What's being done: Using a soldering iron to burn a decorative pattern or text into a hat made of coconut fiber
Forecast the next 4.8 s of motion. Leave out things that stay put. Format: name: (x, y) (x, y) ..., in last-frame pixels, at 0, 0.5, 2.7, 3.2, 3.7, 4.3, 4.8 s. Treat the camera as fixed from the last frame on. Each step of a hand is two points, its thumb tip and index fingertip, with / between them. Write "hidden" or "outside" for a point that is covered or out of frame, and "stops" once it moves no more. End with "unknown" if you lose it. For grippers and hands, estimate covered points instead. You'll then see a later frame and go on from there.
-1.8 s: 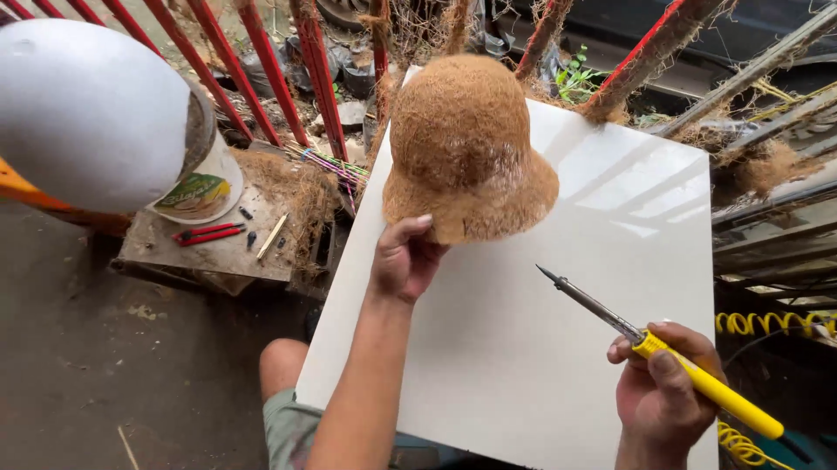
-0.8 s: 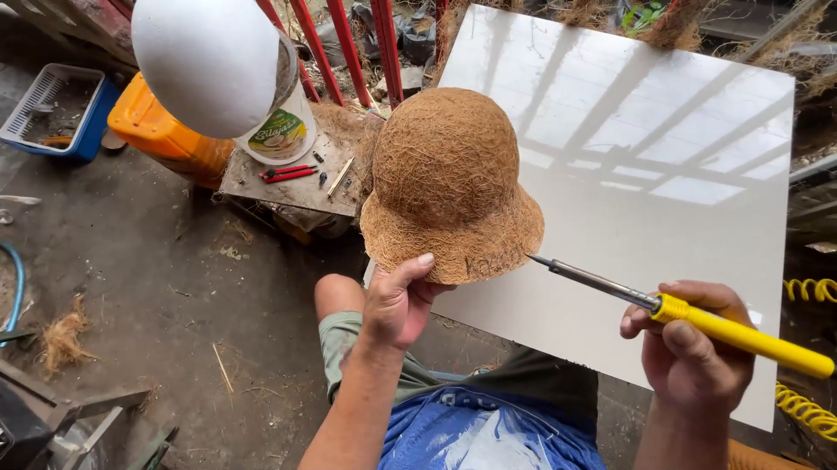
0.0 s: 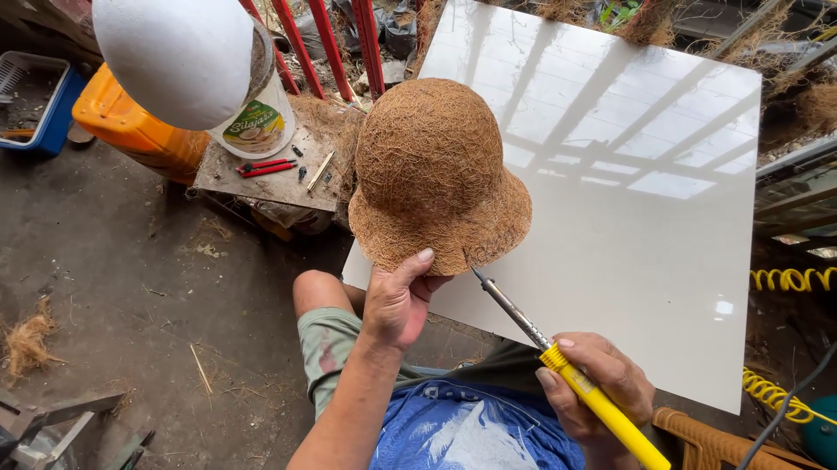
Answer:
brown coconut fiber hat: (435, 176) (442, 178) (470, 190) stops
yellow-handled soldering iron: (556, 358) (555, 357) (631, 254) (621, 250) (630, 249) (638, 244) (596, 190)
right hand: (546, 366)/(567, 350) (544, 365)/(563, 349) (628, 255)/(632, 245) (625, 253)/(629, 243) (631, 251)/(638, 242) (649, 246)/(646, 235) (611, 194)/(599, 185)

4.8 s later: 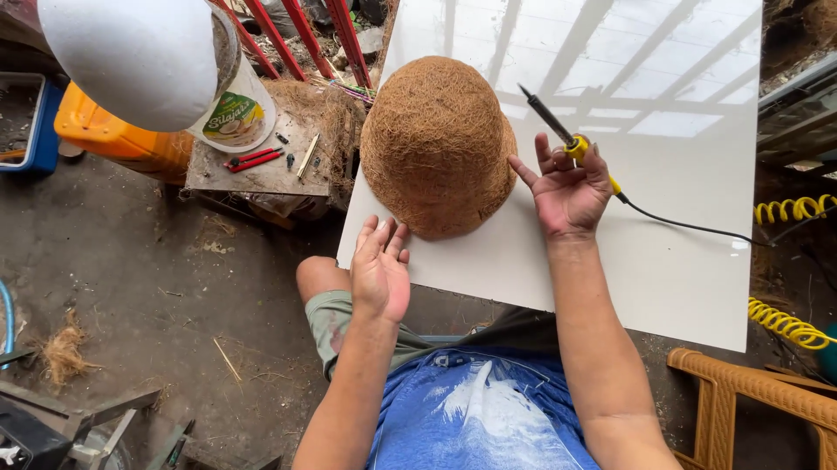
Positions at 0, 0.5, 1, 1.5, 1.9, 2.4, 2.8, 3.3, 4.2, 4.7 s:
brown coconut fiber hat: (437, 148) (444, 151) (393, 137) (383, 140) (387, 143) (387, 144) (387, 143) (383, 139) stops
yellow-handled soldering iron: (575, 146) (581, 153) (581, 257) (519, 301) (520, 300) (514, 301) (511, 300) (508, 302) stops
left hand: (386, 229)/(377, 216) (483, 239)/(467, 207) (404, 221)/(406, 205) (398, 225)/(402, 213) (404, 226)/(411, 220) stops
right hand: (591, 149)/(578, 141) (597, 153)/(581, 146) (582, 265)/(594, 246) (513, 310)/(530, 293) (512, 308)/(529, 289) (506, 305)/(523, 292) (503, 307)/(521, 294) (500, 309)/(517, 296) stops

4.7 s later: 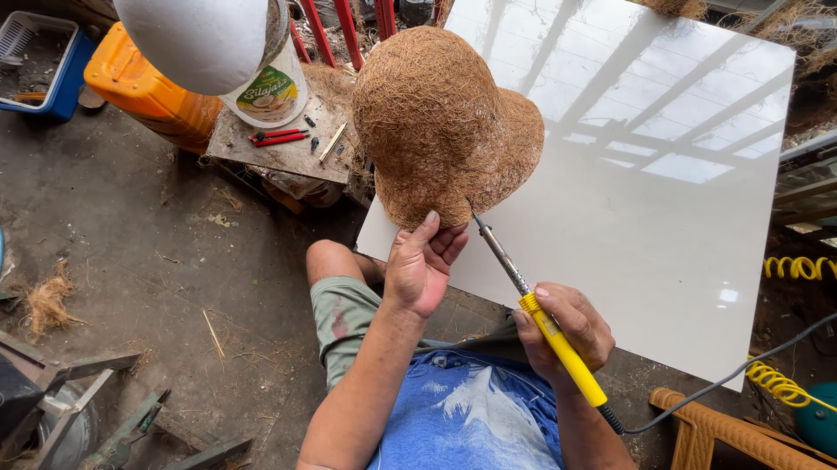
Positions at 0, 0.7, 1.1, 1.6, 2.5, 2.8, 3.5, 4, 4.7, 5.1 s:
brown coconut fiber hat: (441, 127) (442, 127) (442, 145) (446, 175) (450, 187) (451, 188) (452, 188) (457, 178) stops
yellow-handled soldering iron: (530, 303) (531, 302) (621, 288) (613, 244) (576, 245) (568, 247) (564, 247) (581, 255) (555, 242) (555, 240)
left hand: (434, 216)/(443, 210) (434, 218)/(443, 212) (412, 225)/(415, 203) (401, 247)/(402, 215) (395, 247)/(405, 227) (396, 243)/(404, 222) (398, 242)/(405, 222) (391, 216)/(391, 195) (397, 208)/(398, 182) (400, 208)/(400, 182)
right hand: (521, 308)/(540, 299) (523, 308)/(540, 298) (621, 307)/(630, 274) (633, 254)/(610, 226) (587, 263)/(575, 227) (578, 266)/(568, 229) (573, 266)/(563, 230) (589, 275)/(588, 234) (561, 264)/(560, 225) (561, 262)/(560, 226)

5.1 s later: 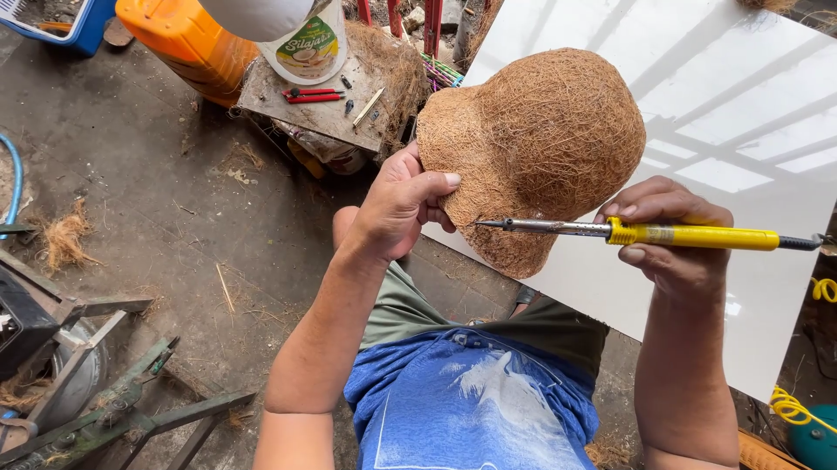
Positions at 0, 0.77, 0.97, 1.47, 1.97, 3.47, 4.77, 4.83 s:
yellow-handled soldering iron: (621, 231) (611, 230) (611, 230) (607, 229) (599, 229) (603, 226) (611, 225) (612, 225)
right hand: (625, 254)/(629, 217) (616, 253)/(618, 216) (616, 254)/(619, 217) (609, 251)/(612, 216) (600, 251)/(604, 215) (604, 250)/(611, 214) (611, 249)/(615, 210) (611, 249)/(615, 209)

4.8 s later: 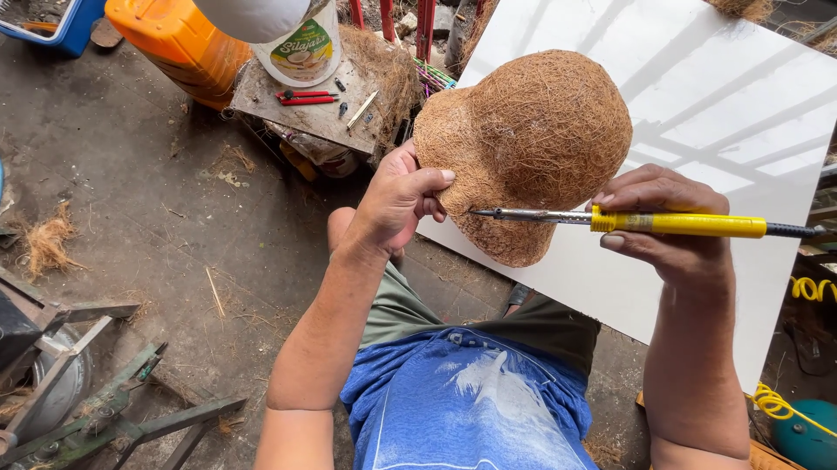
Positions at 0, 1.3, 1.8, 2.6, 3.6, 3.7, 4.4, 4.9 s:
brown coconut fiber hat: (521, 150) (512, 114) (526, 91) (522, 64) (518, 84) stops
yellow-handled soldering iron: (604, 219) (663, 294) (619, 259) (642, 240) (612, 243) (612, 242) (606, 240) (604, 241)
left hand: (452, 177)/(451, 151) (488, 204)/(474, 181) (508, 168)/(515, 165) (506, 145)/(521, 137) (517, 165)/(531, 155) (517, 165)/(531, 155) (519, 166)/(534, 157) (515, 166)/(527, 160)
right hand: (603, 243)/(607, 204) (669, 311)/(684, 289) (609, 266)/(632, 254) (630, 255)/(658, 247) (600, 258)/(630, 253) (599, 258)/(630, 253) (594, 257)/(624, 253) (592, 258)/(622, 254)

